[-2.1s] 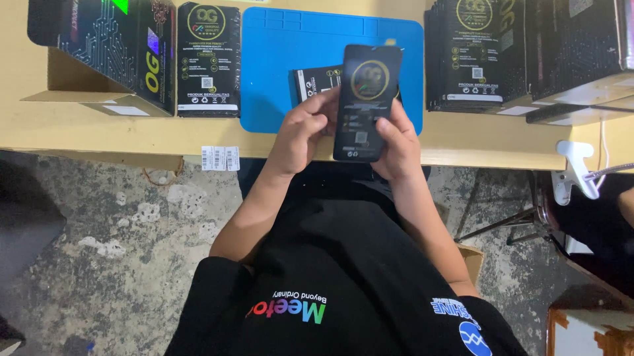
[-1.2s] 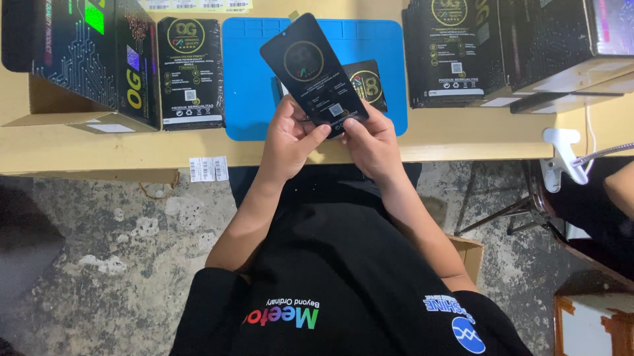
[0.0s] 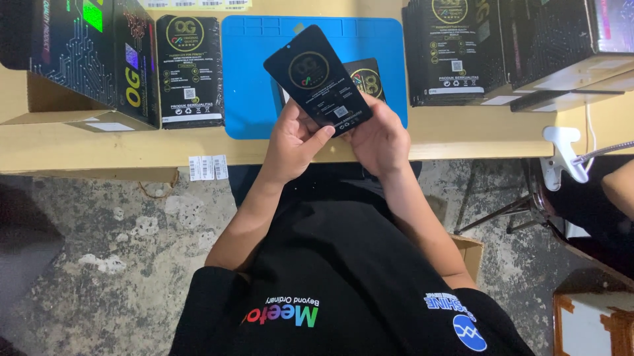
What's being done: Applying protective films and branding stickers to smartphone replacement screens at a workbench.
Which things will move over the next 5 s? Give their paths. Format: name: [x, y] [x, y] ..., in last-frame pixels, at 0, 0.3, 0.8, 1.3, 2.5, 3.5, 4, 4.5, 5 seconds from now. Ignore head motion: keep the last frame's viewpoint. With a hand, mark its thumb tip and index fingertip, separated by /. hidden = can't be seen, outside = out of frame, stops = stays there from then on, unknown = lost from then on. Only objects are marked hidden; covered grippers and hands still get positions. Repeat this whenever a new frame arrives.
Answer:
smartphone replacement screen with flex cable: [318, 82] [315, 79] [320, 70] [318, 82] [290, 93] [311, 125] [320, 93] [336, 99] [343, 102]
small white barcode sticker: [221, 167] [221, 167] [221, 167] [221, 167] [221, 167] [236, 147] [388, 102] [339, 107] [339, 110]
left hand: [330, 126]/[324, 97] [332, 126]/[323, 94] [326, 118]/[303, 77] [329, 130]/[307, 70] [298, 163]/[292, 82] [298, 204]/[307, 165] [321, 167]/[321, 86] [307, 158]/[331, 93] [318, 156]/[345, 97]
right hand: [378, 106]/[351, 89] [360, 115]/[348, 93] [346, 124]/[343, 109] [332, 135]/[332, 106] [323, 171]/[319, 181] [314, 151]/[310, 138] [387, 96]/[403, 97] [334, 107]/[352, 108] [331, 110]/[353, 113]

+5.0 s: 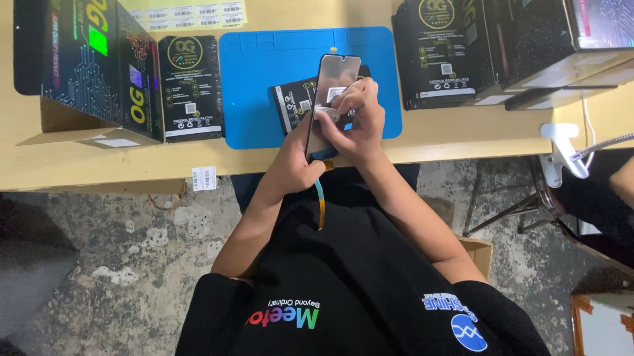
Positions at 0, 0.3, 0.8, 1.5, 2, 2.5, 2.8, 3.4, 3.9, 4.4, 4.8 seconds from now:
smartphone replacement screen with flex cable: [332, 107] [331, 108] [329, 110] [324, 113] [310, 108] [318, 110] [326, 109] [323, 110] [323, 88] [348, 81] [389, 70]
small white barcode sticker: [326, 114] [326, 115] [323, 120] [315, 121] [303, 114] [311, 115] [318, 113] [313, 114] [316, 93] [342, 88] hidden
left hand: [311, 159]/[333, 101] [316, 162]/[334, 98] [321, 167]/[327, 104] [313, 168]/[318, 108] [326, 172]/[312, 103] [312, 166]/[307, 103] [320, 166]/[321, 100] [317, 177]/[321, 102] [321, 134]/[327, 91] [349, 142]/[341, 73] [356, 133]/[380, 68]
right hand: [319, 115]/[341, 117] [317, 116]/[342, 118] [315, 118]/[346, 121] [318, 116]/[362, 114] [323, 89]/[359, 90] [318, 119]/[352, 93] [331, 110]/[359, 96] [360, 133]/[372, 134] [404, 189]/[354, 170] [439, 140]/[386, 124] [382, 146]/[394, 93]

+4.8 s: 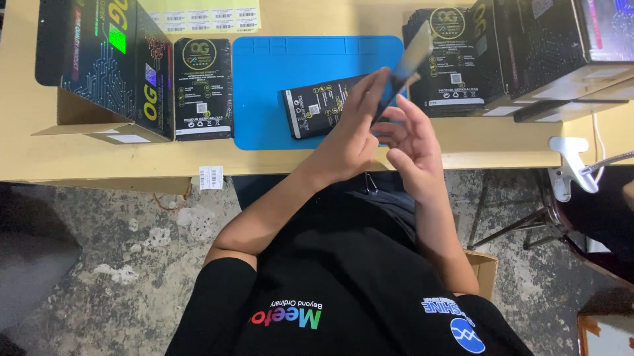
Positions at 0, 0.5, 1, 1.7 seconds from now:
smartphone replacement screen with flex cable: [399, 77] [434, 98] [491, 98] [500, 105]
black OG-branded packaging sleeve: [333, 106] [333, 106] [347, 124] [358, 126]
left hand: [364, 138]/[391, 74] [407, 143]/[416, 87] [355, 154]/[364, 91] [373, 152]/[381, 100]
right hand: [389, 152]/[403, 100] [412, 132]/[419, 100] [465, 135]/[481, 102] [475, 138]/[495, 106]

